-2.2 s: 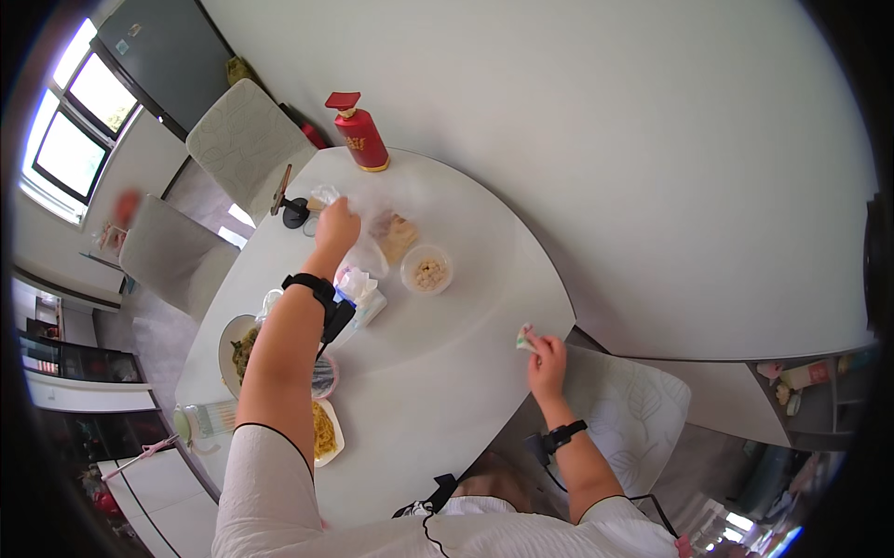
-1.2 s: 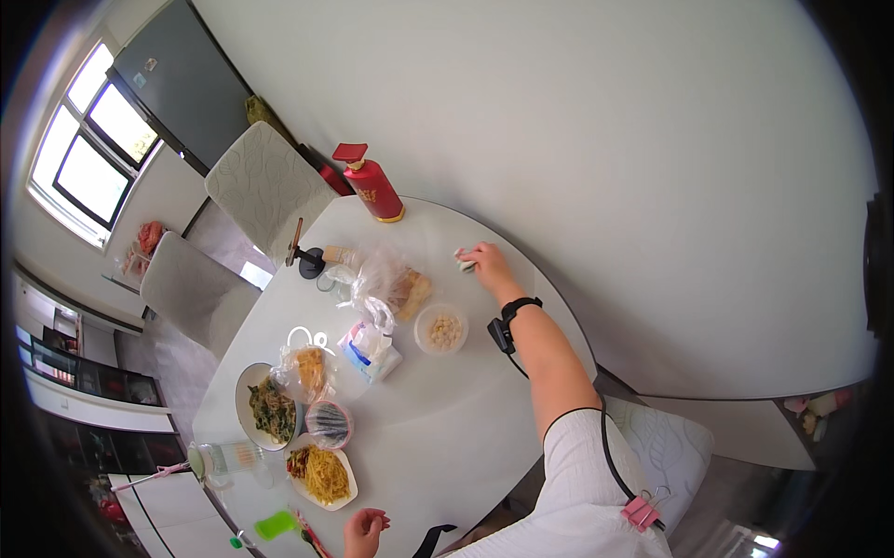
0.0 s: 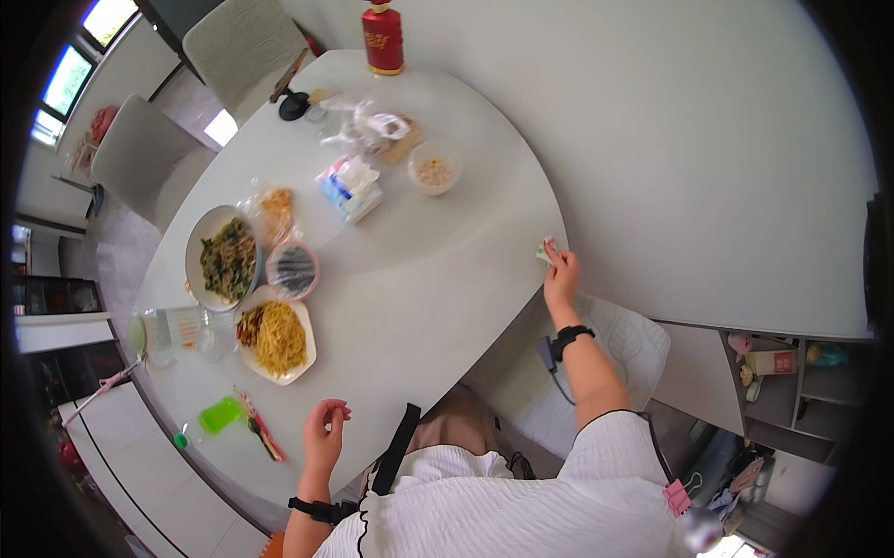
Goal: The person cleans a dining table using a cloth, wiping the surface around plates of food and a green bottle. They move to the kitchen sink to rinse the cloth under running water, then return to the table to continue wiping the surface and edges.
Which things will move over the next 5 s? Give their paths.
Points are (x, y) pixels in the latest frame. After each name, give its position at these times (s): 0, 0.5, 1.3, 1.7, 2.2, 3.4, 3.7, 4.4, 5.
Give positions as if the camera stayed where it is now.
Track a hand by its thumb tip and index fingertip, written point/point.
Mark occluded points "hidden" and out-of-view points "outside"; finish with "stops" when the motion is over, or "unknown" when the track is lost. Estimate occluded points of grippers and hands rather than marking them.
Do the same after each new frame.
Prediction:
crumpled white patterned cloth: (545, 251) (384, 377) (380, 314) (339, 346) (368, 255) (441, 350) (501, 296) (517, 270) (406, 306)
red packet of chopsticks and spoon: (260, 427) (260, 427) (260, 427) (260, 423) (258, 409) (383, 231) (414, 194) stops
left hand: (338, 410)/(343, 408) (302, 466)/(305, 464) (287, 484)/(283, 478) (284, 453)/(261, 445) (278, 433)/(265, 430) (372, 267)/(357, 249) (364, 358)/(369, 352) (272, 456)/(276, 454) (281, 458)/(282, 454)
right hand: (556, 268)/(547, 246) (402, 389)/(386, 375) (397, 316)/(381, 304) (354, 347)/(333, 342) (375, 271)/(367, 245) (454, 364)/(447, 347) (506, 307)/(506, 291) (520, 283)/(521, 265) (416, 315)/(404, 302)

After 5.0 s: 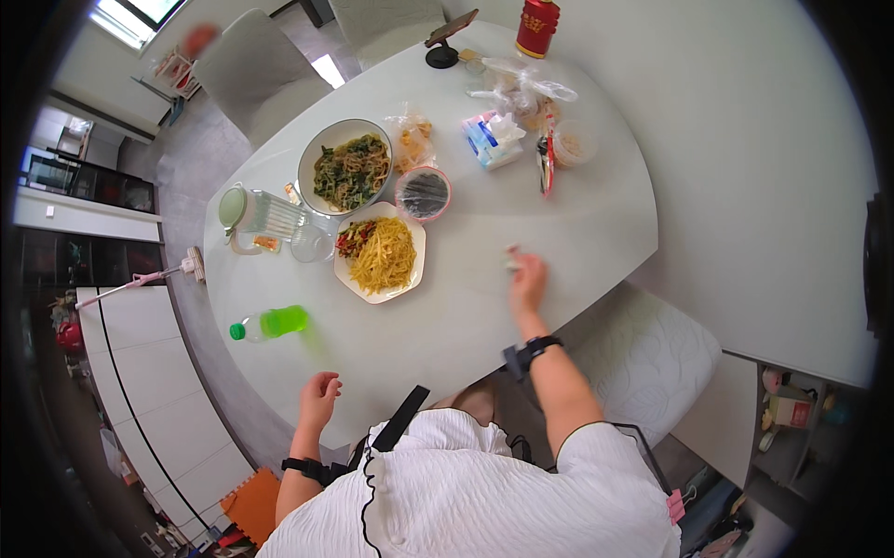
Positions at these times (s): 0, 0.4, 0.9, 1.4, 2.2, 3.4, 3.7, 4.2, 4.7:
crumpled white patterned cloth: (513, 259) (467, 288) (453, 313) (435, 314) (368, 360) (494, 285) (347, 359) (396, 304) (507, 292)
left hand: (335, 381)/(337, 377) (324, 397)/(324, 393) (311, 397)/(313, 392) (291, 421)/(292, 417) (277, 445)/(277, 442) (291, 439)/(291, 436) (291, 435)/(290, 431) (279, 447)/(279, 444) (283, 435)/(283, 431)
right hand: (519, 270)/(512, 255) (483, 292)/(468, 285) (463, 324)/(457, 310) (436, 322)/(440, 313) (377, 366)/(373, 360) (493, 289)/(495, 284) (353, 364)/(351, 357) (396, 305)/(402, 303) (513, 299)/(509, 292)

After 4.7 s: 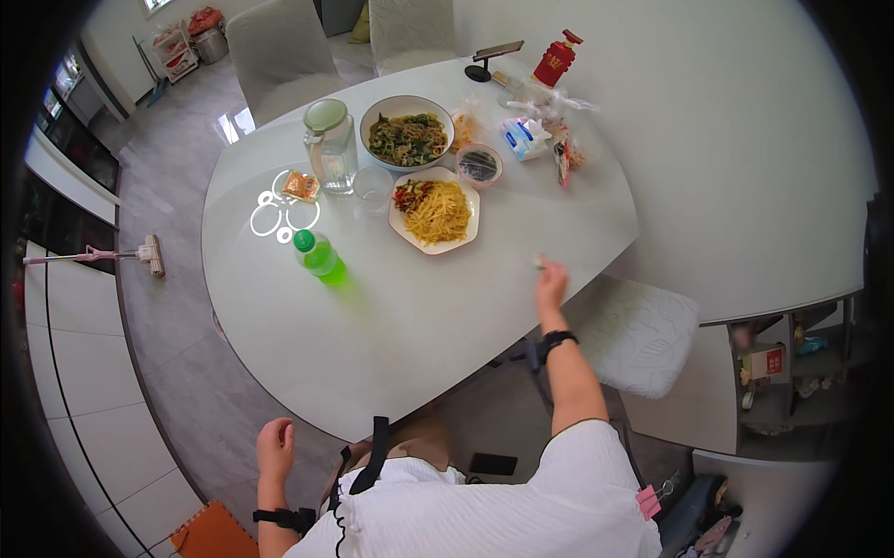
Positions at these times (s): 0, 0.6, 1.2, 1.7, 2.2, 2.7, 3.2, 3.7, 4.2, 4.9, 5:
crumpled white patterned cloth: (539, 262) (546, 267) (476, 283) (439, 303) (460, 273) (501, 294) (538, 284) (509, 302) (455, 302) (370, 306) (433, 278)
green drink bottle: (320, 258) (320, 258) (325, 216) (336, 198) stops
left hand: (288, 427)/(287, 423) (342, 298)/(298, 280) (335, 236)/(309, 224) (345, 219)/(320, 204) (334, 329)/(318, 318) (302, 391)/(302, 389) (289, 403)/(291, 400) (319, 370)/(322, 367) (335, 365)/(337, 364) (324, 382)/(312, 370) (313, 380)/(293, 364)
right hand: (545, 268)/(541, 262) (550, 278)/(550, 272) (485, 292)/(484, 289) (451, 305)/(451, 306) (475, 275)/(471, 275) (516, 293)/(511, 295) (539, 294)/(536, 288) (519, 316)/(518, 310) (478, 299)/(475, 295) (392, 310)/(391, 306) (442, 288)/(440, 280)

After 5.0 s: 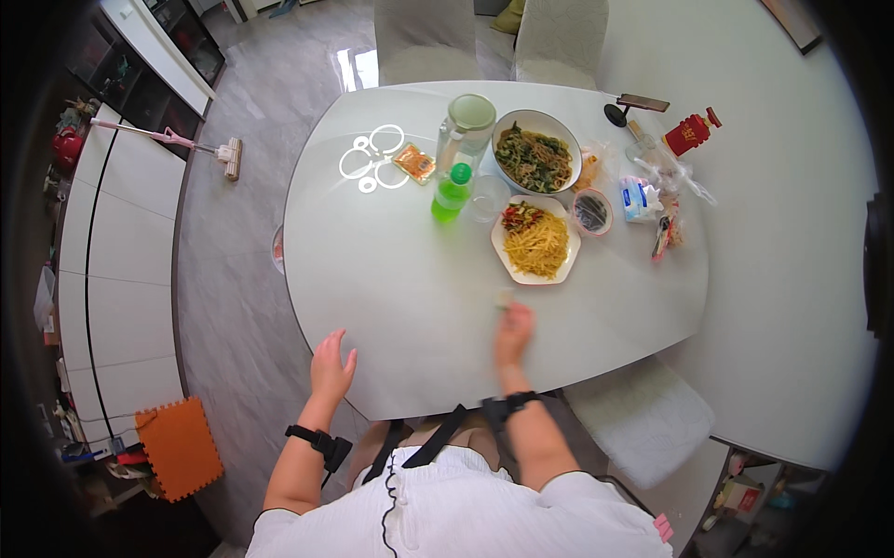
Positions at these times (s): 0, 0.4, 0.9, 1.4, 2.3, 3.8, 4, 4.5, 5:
crumpled white patterned cloth: (503, 301) (468, 270) (398, 336) (382, 348) (385, 253) (409, 212) (453, 323) (357, 316) (347, 211)
left hand: (354, 354)/(341, 332) (351, 353)/(318, 304) (356, 346)/(324, 299) (385, 361)/(384, 349) (373, 262)/(382, 247) (403, 230)/(417, 215) (432, 324)/(449, 315) (348, 324)/(360, 308) (341, 222)/(346, 205)
right hand: (508, 314)/(509, 306) (475, 280)/(475, 262) (404, 335)/(400, 323) (385, 359)/(388, 345) (487, 334)/(482, 329) (478, 336)/(472, 331) (481, 340)/(474, 335) (495, 368)/(488, 363) (513, 407)/(507, 404)

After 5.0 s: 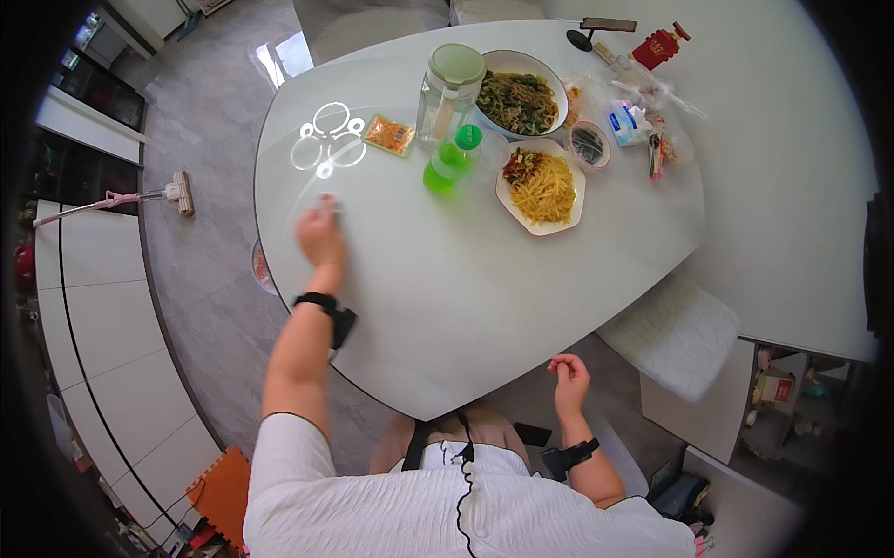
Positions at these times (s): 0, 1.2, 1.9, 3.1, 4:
crumpled white patterned cloth: (331, 206) (312, 286) (413, 207) (345, 291) (532, 274)
left hand: (327, 220)/(328, 200) (327, 300)/(325, 279) (416, 221)/(420, 201) (347, 303)/(352, 286) (519, 291)/(538, 275)
right hand: (561, 361)/(555, 359) (543, 404)/(537, 403) (541, 392)/(535, 390) (519, 415)/(513, 415) (544, 428)/(539, 427)

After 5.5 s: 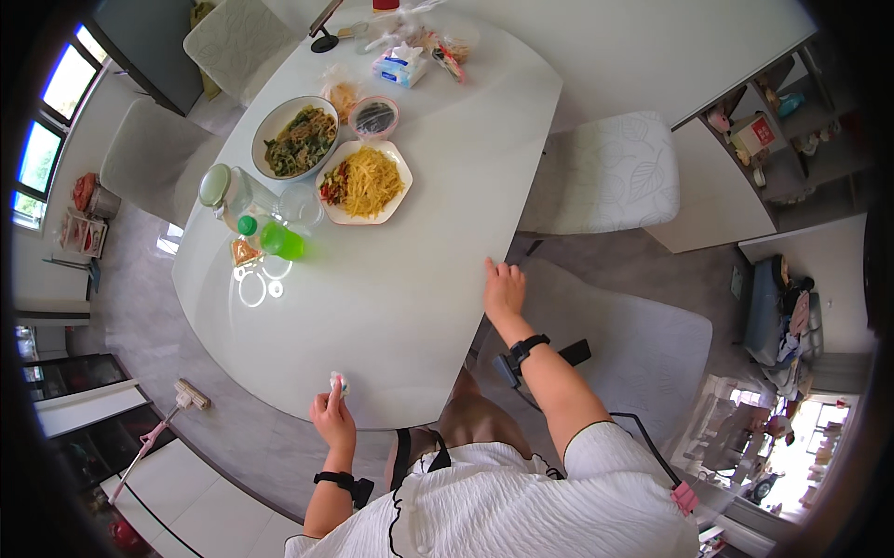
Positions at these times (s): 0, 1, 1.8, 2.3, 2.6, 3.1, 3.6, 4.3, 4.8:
crumpled white patterned cloth: (338, 384) (410, 226) (404, 433) (344, 452) (339, 470) (312, 518) (314, 511) (336, 404) (462, 231)
left hand: (339, 403)/(339, 384) (402, 241)/(412, 218) (396, 445)/(411, 435) (350, 464)/(342, 453) (345, 481)/(336, 472) (319, 523)/(310, 516) (321, 516)/(312, 508) (354, 413)/(341, 410) (396, 403)/(395, 395)
right hand: (494, 275)/(490, 259) (530, 303)/(530, 296) (525, 292)/(523, 285) (460, 254)/(472, 220) (410, 375)/(412, 339) (358, 422)/(348, 400) (300, 441)/(293, 423) (347, 413)/(344, 404) (472, 234)/(474, 233)

